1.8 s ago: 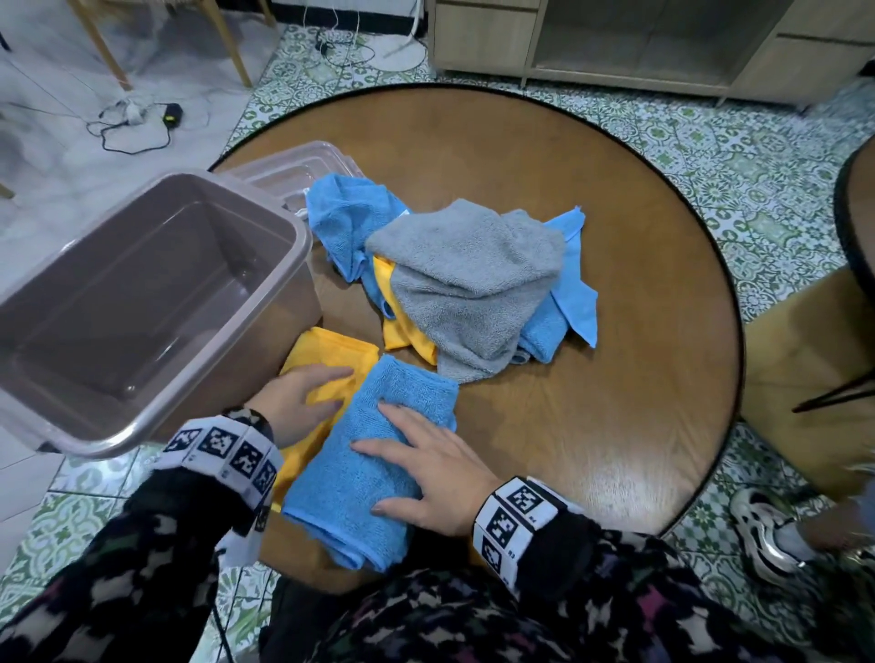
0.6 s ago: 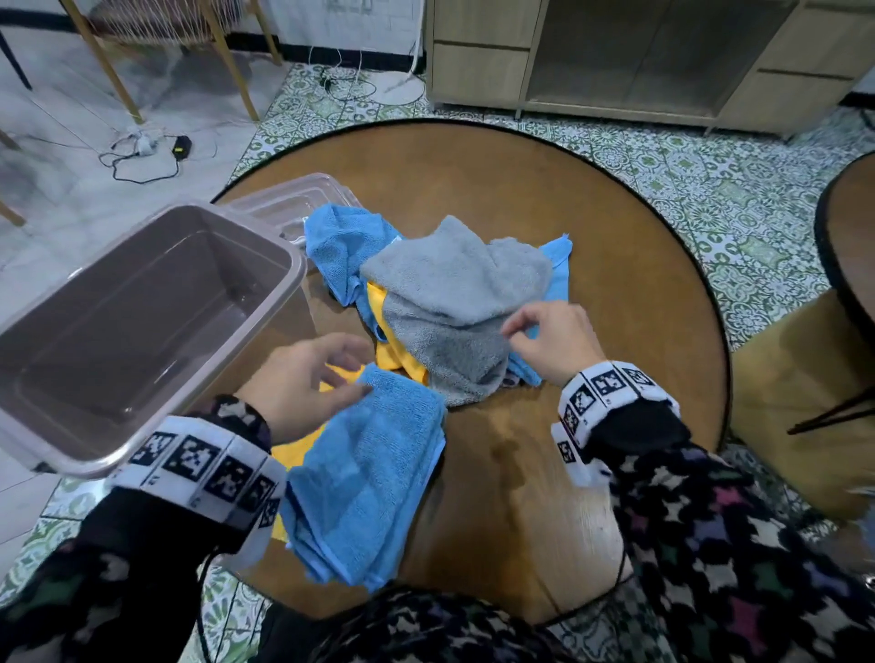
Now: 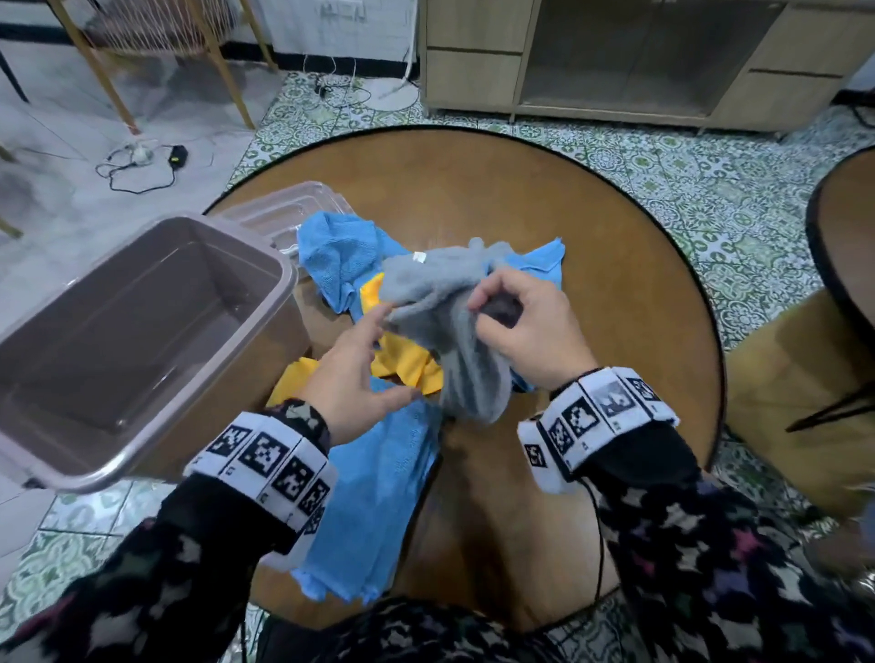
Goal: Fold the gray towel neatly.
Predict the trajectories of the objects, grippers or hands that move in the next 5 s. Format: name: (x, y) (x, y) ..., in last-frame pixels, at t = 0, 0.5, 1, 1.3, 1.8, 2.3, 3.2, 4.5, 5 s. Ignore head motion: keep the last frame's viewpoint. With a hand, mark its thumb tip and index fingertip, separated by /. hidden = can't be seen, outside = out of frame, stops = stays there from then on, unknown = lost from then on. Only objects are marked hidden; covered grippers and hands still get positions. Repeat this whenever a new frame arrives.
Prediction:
gray towel: (451, 317) (514, 369) (503, 338) (482, 315) (500, 375) (458, 369) (546, 345) (494, 389) (487, 333)
left hand: (422, 388)/(403, 305) (505, 339)/(520, 294) (475, 321)/(465, 347) (409, 305)/(428, 294) (445, 320)/(456, 292) (425, 319)/(406, 251) (458, 370)/(451, 362) (414, 379)/(404, 361) (367, 240)/(368, 225)
right hand: (478, 318)/(471, 308) (492, 386)/(489, 415) (525, 358)/(519, 350) (576, 348)/(567, 343) (666, 345)/(658, 331) (566, 420)/(562, 418) (636, 251)/(634, 253) (561, 443)/(563, 414) (587, 400)/(565, 367)

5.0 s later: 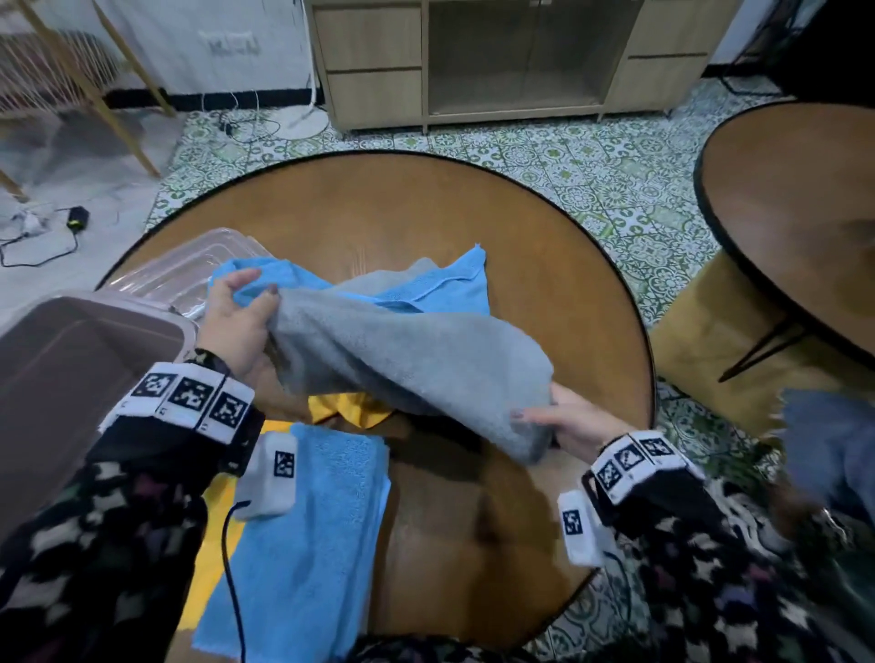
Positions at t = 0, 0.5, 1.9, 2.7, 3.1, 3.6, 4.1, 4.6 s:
gray towel: (413, 358) (430, 364) (403, 351) (397, 355) (434, 377) (448, 387) (408, 385) (483, 382)
left hand: (270, 289)/(265, 274) (271, 340)/(271, 289) (216, 302)/(208, 292) (294, 291)/(306, 288) (378, 349)/(401, 270) (359, 376)/(349, 362) (412, 354)/(426, 291) (410, 391)/(380, 341)
right hand: (514, 408)/(497, 375) (560, 337)/(594, 283) (584, 303)/(578, 312) (503, 295)/(477, 291) (451, 324)/(440, 312) (522, 327)/(517, 320) (457, 388)/(447, 285) (483, 344)/(486, 319)

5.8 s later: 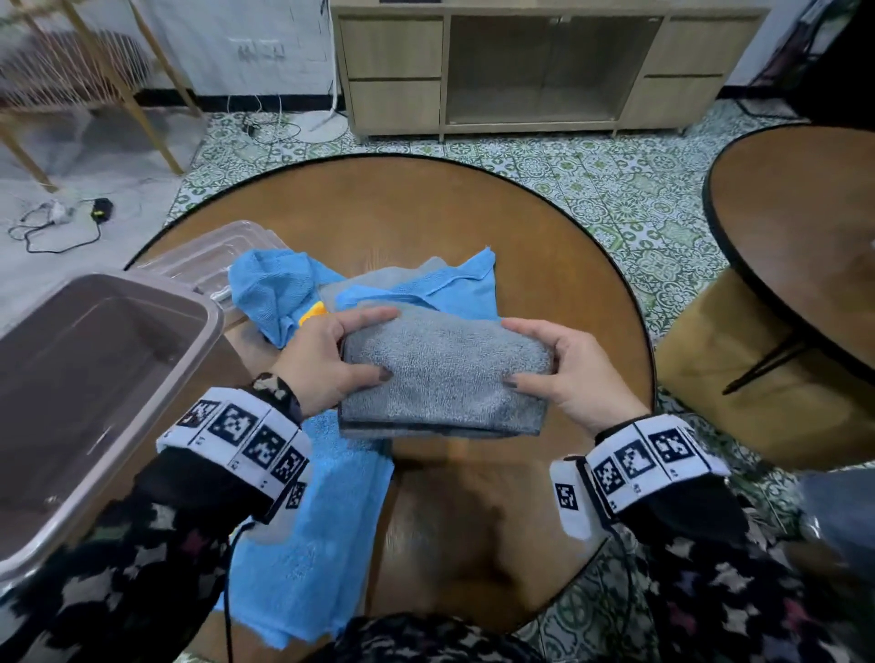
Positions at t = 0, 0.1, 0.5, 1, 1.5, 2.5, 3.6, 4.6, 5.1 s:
gray towel: (444, 372) (445, 364) (457, 348) (450, 363) (406, 361) (441, 436) (346, 501) (347, 599) (347, 599)
folded blue towel: (317, 526) (317, 526) (317, 526) (317, 526) (317, 526) (312, 522) (197, 483) (318, 485) (321, 496)
left hand: (395, 374)/(402, 312) (404, 356)/(395, 296) (389, 314)/(373, 304) (355, 284)/(368, 320) (365, 346)/(387, 329) (333, 518)/(291, 496) (220, 448)/(207, 455) (313, 459)/(276, 392) (373, 510)/(358, 422)
right hand: (502, 383)/(499, 319) (501, 370)/(512, 302) (530, 320)/(549, 306) (521, 317)/(524, 317) (513, 328)/(422, 341) (459, 419)/(452, 408) (351, 511)/(341, 493) (380, 487)/(380, 489) (409, 474)/(406, 479)

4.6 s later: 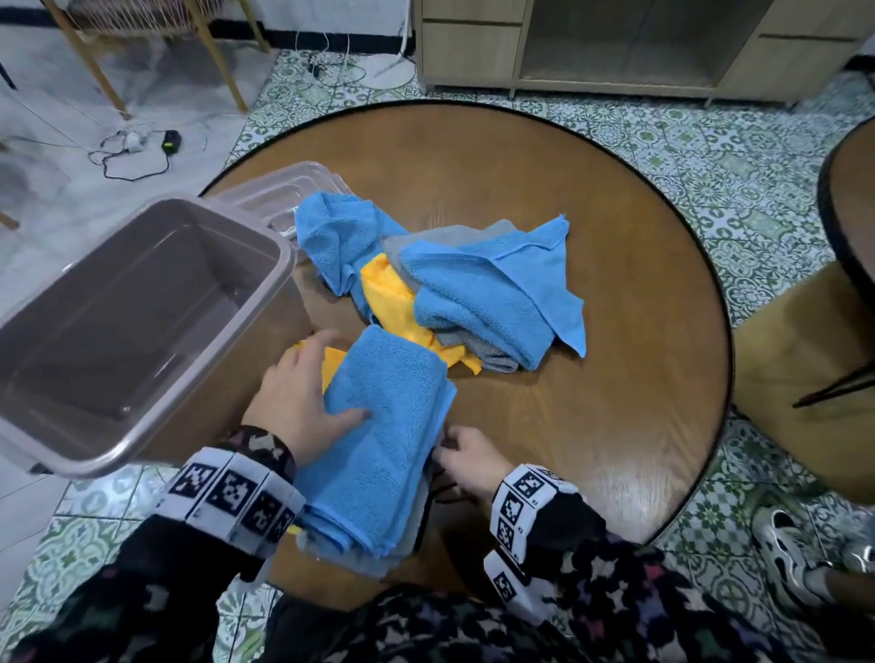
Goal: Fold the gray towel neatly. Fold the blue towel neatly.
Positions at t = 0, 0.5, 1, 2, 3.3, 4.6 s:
blue towel with white tag: (499, 290) (499, 290) (499, 290) (529, 369) (512, 296) (496, 326)
left hand: (371, 411)/(340, 340) (423, 470)/(421, 381) (416, 449)/(404, 367) (444, 264)/(437, 262) (501, 200)/(504, 188) (379, 240)/(390, 249)
right hand: (429, 448)/(430, 450) (459, 440)/(457, 445) (516, 305)/(500, 290) (590, 379)/(591, 348) (553, 341)/(566, 346) (651, 388)/(637, 393)

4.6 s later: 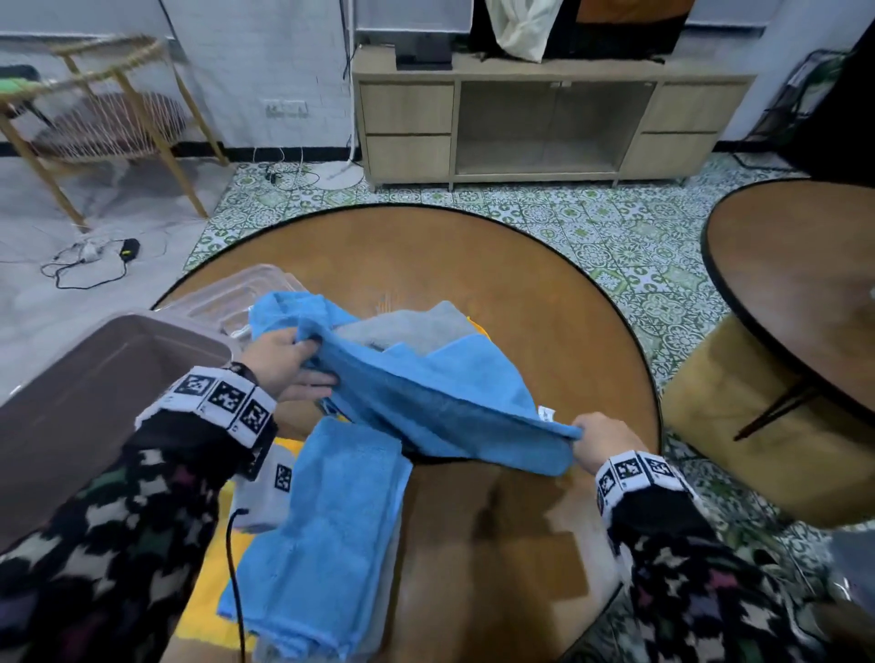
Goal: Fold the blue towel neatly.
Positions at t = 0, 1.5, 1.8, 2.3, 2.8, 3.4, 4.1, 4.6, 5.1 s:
blue towel with white tag: (437, 399) (401, 353) (401, 383) (434, 216) (430, 412) (436, 402) (445, 348) (448, 350) (436, 319)
left hand: (323, 335)/(333, 341) (401, 264)/(419, 263) (301, 332)/(292, 340) (228, 115)/(240, 103) (306, 387)/(287, 399) (325, 409)/(316, 398) (301, 308)/(300, 304) (294, 307)/(297, 276) (269, 266)/(267, 260)
right hand: (585, 441)/(575, 447) (461, 437)/(474, 429) (535, 405)/(542, 423) (645, 190)/(643, 185) (570, 433)/(555, 434) (524, 454)/(536, 454) (597, 342)/(587, 336) (585, 329)/(597, 304) (603, 311)/(615, 309)

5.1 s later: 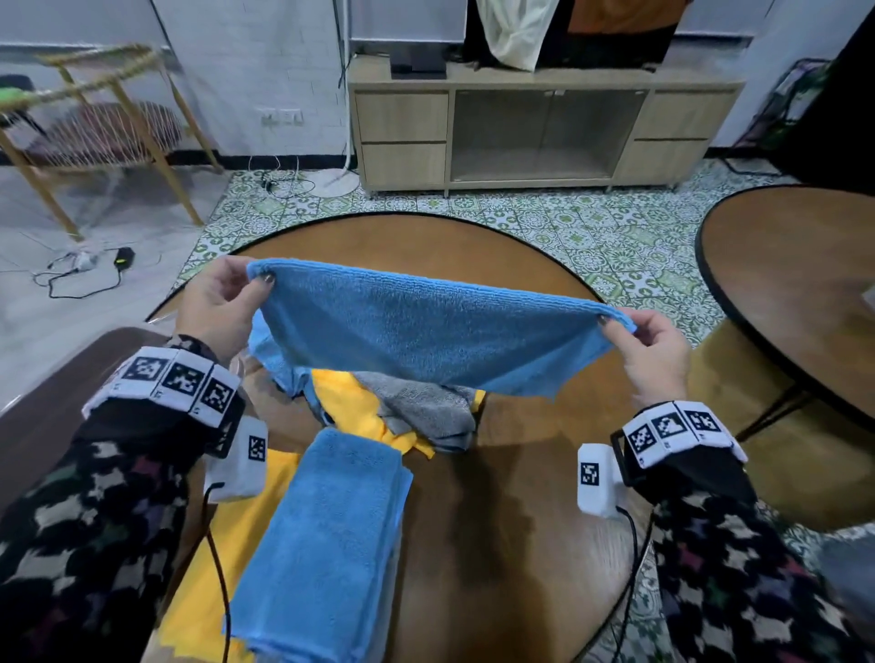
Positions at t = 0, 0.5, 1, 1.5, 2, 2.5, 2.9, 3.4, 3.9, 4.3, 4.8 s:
blue towel with white tag: (435, 328) (435, 372) (461, 399) (470, 380) (458, 372) (455, 418) (472, 407) (435, 352) (423, 386) (419, 392) (451, 353)
left hand: (268, 277)/(266, 272) (355, 288)/(340, 289) (440, 355)/(466, 326) (396, 349)/(374, 341) (395, 311)/(376, 318) (485, 357)/(469, 339) (414, 389)/(401, 374) (364, 370)/(373, 358) (362, 366)/(355, 363) (360, 374)/(359, 366) (365, 351)/(355, 357)
right hand: (602, 319)/(614, 318) (516, 313)/(528, 320) (472, 342)/(476, 327) (537, 336)/(549, 324) (546, 341)/(556, 332) (452, 378)/(459, 360) (518, 347)/(522, 343) (513, 402)/(504, 391) (488, 372)/(495, 375) (463, 388)/(478, 412) (476, 364)/(478, 348)

